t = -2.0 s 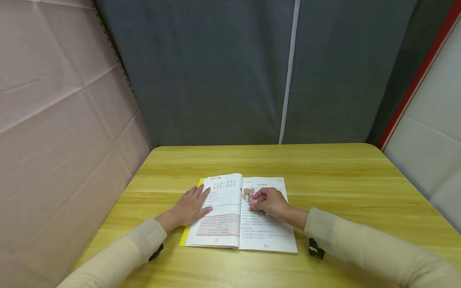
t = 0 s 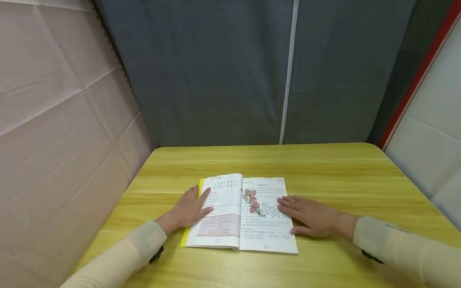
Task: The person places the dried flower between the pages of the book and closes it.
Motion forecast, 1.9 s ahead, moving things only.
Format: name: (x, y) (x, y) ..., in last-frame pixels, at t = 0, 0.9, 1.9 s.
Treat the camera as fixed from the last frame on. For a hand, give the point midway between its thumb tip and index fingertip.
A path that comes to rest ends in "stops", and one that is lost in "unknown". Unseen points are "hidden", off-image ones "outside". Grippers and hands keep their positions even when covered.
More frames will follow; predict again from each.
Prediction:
left hand: (210, 199) (209, 192) (219, 175)

